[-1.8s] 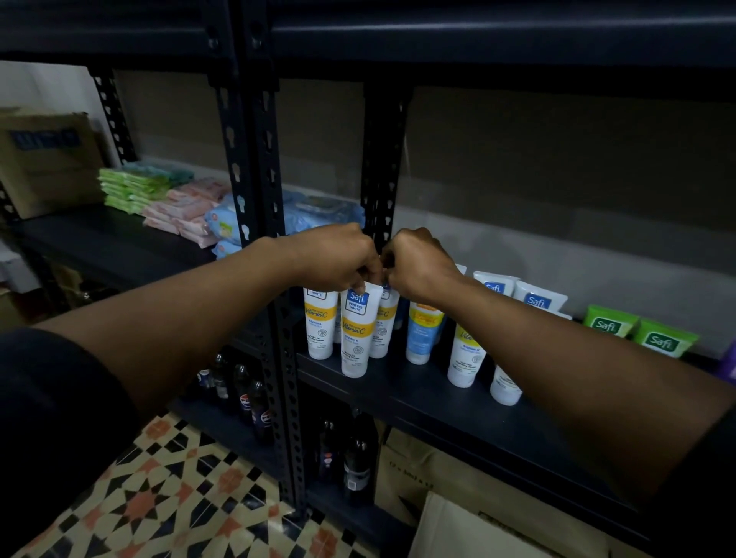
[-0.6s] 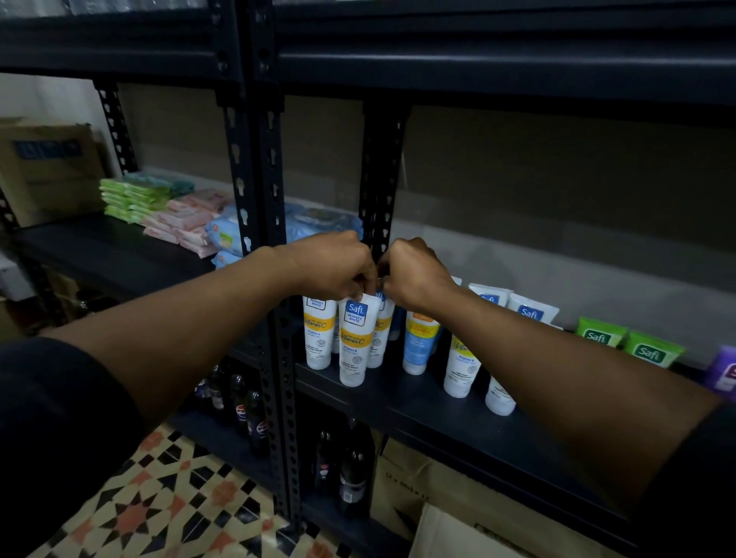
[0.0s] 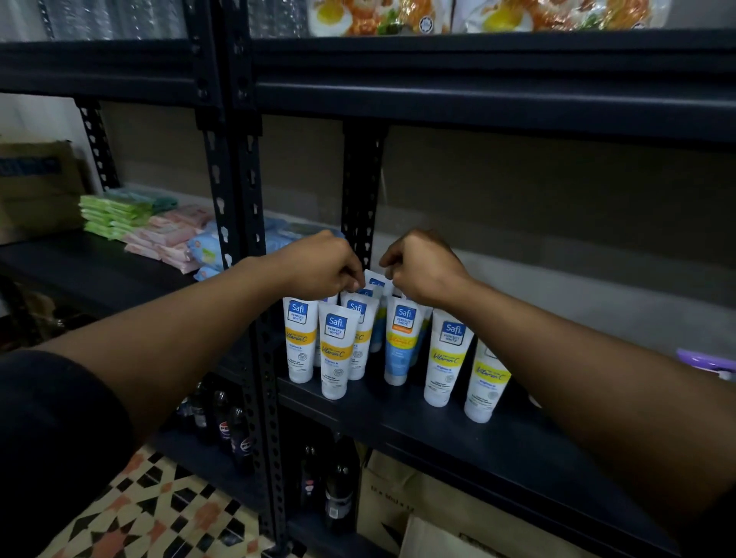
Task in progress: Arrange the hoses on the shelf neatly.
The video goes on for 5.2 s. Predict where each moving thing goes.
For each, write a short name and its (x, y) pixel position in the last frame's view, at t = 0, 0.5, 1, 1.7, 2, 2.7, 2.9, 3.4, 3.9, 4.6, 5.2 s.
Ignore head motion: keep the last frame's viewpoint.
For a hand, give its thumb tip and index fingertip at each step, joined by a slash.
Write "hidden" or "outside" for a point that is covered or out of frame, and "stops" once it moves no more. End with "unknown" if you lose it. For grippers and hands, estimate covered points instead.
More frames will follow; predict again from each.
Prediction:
blue and yellow Safi tube: (376, 316) (376, 316) (376, 316) (376, 316) (376, 316) (370, 308) (371, 308) (395, 239) (396, 300) (379, 361) (375, 366)
blue and yellow Safi tube: (378, 284) (378, 284) (378, 284) (378, 284) (378, 284) (382, 320) (382, 319) (418, 225) (431, 253) (402, 358) (401, 360)
left hand: (355, 279)/(364, 281) (386, 278)/(394, 278) (542, 312)/(549, 313) (518, 282)/(526, 289) (413, 264)/(423, 275) (363, 287)/(369, 282) (365, 283)/(369, 279) (390, 193)/(401, 190) (397, 239)/(405, 234) (390, 313)/(396, 307) (385, 316)/(395, 310)
right hand: (399, 269)/(381, 262) (440, 266)/(422, 264) (598, 313)/(578, 311) (585, 305)/(568, 299) (471, 275)/(455, 276) (379, 279)/(383, 277) (382, 274)/(380, 272) (410, 193)/(411, 189) (431, 216)/(429, 219) (398, 309)/(395, 312) (394, 323)/(393, 313)

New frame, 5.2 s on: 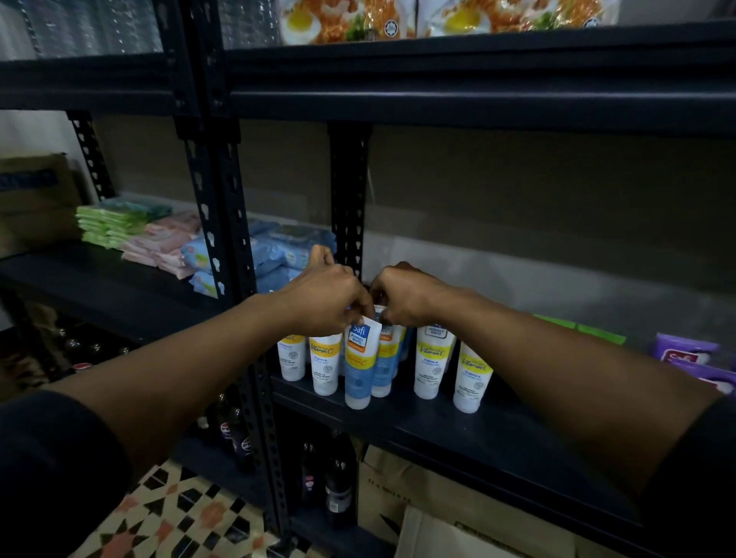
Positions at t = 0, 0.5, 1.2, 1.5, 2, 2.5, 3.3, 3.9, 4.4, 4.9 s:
blue and yellow Safi tube: (386, 354) (387, 357) (390, 351) (395, 350) (396, 347) (394, 342) (392, 340) (391, 341) (396, 353) (396, 353)
left hand: (369, 312)/(379, 306) (371, 319)/(377, 311) (375, 320)/(381, 313) (378, 320)/(385, 314) (366, 324)/(382, 311) (335, 313)/(346, 300) (350, 309)/(359, 294) (365, 317)/(367, 310) (367, 316)/(367, 310) (388, 271)/(399, 271)
right hand: (379, 319)/(379, 309) (378, 337)/(375, 321) (382, 317)/(381, 303) (379, 314)/(385, 304) (384, 315)/(389, 305) (385, 304)/(381, 295) (386, 304)/(383, 295) (385, 301)/(383, 293) (384, 291)/(379, 292) (420, 265)/(412, 260)

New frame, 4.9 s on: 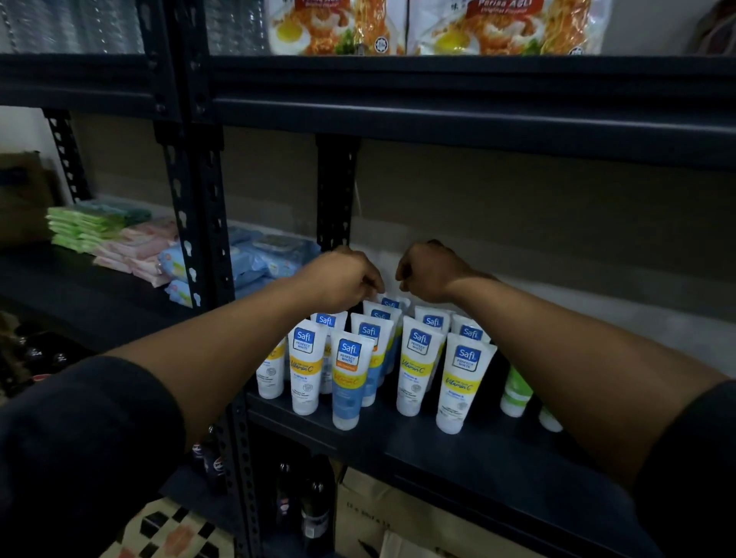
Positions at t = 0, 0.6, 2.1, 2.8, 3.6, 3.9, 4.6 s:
blue and yellow Safi tube: (389, 336) (384, 328) (412, 404) (404, 408) (398, 398) stops
blue and yellow Safi tube: (396, 313) (398, 330) (434, 386) (427, 396) (421, 387) (422, 388) (421, 375)
left hand: (372, 286)/(384, 287) (383, 302)/(391, 299) (416, 353)/(424, 358) (406, 372)/(414, 361) (404, 357)/(412, 350) (405, 361)/(419, 350) (382, 303)/(382, 312)
right hand: (405, 281)/(397, 275) (398, 297)/(399, 292) (433, 341)/(428, 346) (426, 354)/(426, 353) (414, 347)/(420, 335) (408, 343)/(424, 337) (420, 338)/(416, 323)

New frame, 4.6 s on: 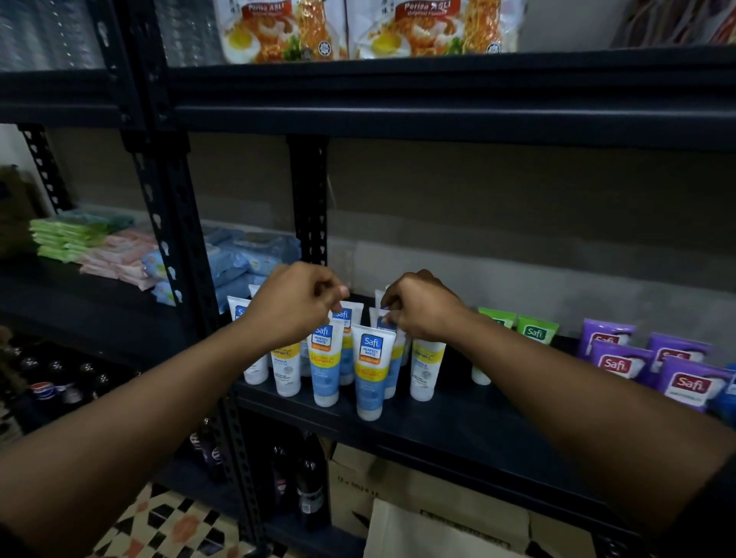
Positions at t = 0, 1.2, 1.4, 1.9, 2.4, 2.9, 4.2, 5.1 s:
blue and yellow Safi tube: (391, 351) (387, 330) (387, 330) (387, 330) (387, 330) (387, 330) (387, 330) (389, 341)
left hand: (346, 285)/(347, 294) (380, 407)/(360, 364) (382, 410)/(360, 369) (394, 396)/(366, 361) (389, 395)/(376, 363) (388, 394)/(378, 361) (382, 405)/(365, 365) (318, 319)/(335, 301)
right hand: (387, 317)/(384, 304) (384, 391)/(394, 360) (383, 394)/(395, 365) (371, 393)/(385, 363) (371, 396)/(378, 363) (368, 396)/(378, 361) (377, 383)/(378, 350) (379, 309)/(372, 301)

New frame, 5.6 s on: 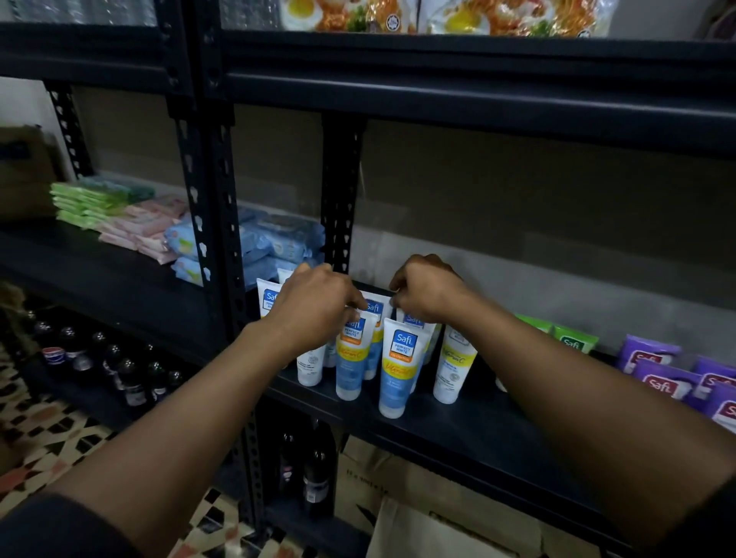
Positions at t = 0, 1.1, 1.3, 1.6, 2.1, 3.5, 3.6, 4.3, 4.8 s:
white Safi tube with yellow band: (454, 362) (454, 362) (454, 362) (454, 362) (461, 356) (461, 385) (461, 385) (459, 388) (454, 383)
white Safi tube with yellow band: (471, 313) (471, 313) (471, 313) (471, 313) hidden (467, 336) stops
left hand: (362, 307)/(368, 295) (360, 303)/(364, 295) (361, 300)/(364, 292) (372, 276)/(374, 275) (444, 274)/(449, 275) (472, 307)/(468, 307) (468, 310)/(464, 309) (480, 270)/(488, 262) (448, 397)/(424, 371)
right hand: (395, 301)/(394, 293) (384, 302)/(384, 298) (383, 299)/(382, 297) (422, 277)/(406, 280) (463, 310)/(466, 307) (471, 347)/(461, 336) (474, 347)/(460, 336) (473, 342)/(476, 326) (442, 401)/(480, 371)

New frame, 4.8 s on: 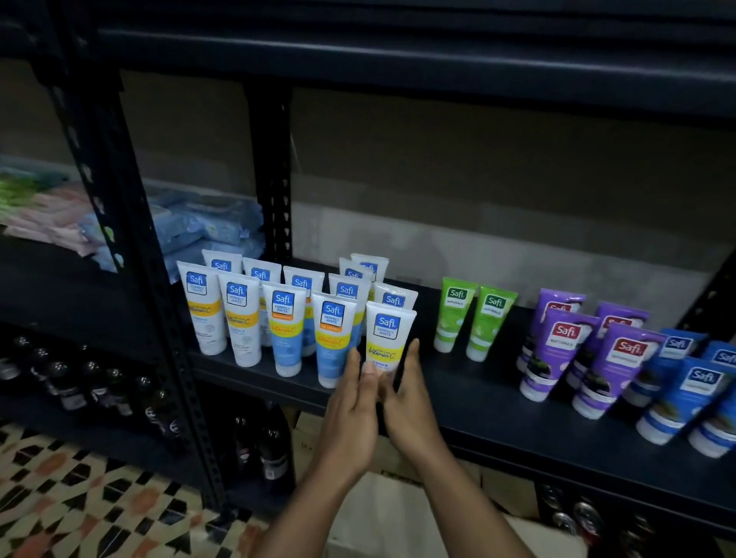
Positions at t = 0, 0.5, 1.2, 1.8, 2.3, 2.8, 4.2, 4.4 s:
left hand: (372, 361)/(356, 339) (368, 355)/(372, 339) (366, 347)/(373, 336) (364, 354)/(375, 340) (363, 354)/(367, 340) (370, 366)/(366, 353) (362, 270)/(366, 271) (362, 267)/(368, 270)
right hand: (375, 366)/(412, 335) (363, 368)/(400, 336) (377, 372)/(392, 341) (378, 373)/(393, 343) (384, 373)/(410, 337) (426, 224)/(406, 215) (380, 265)/(373, 259) (384, 269)/(380, 262)

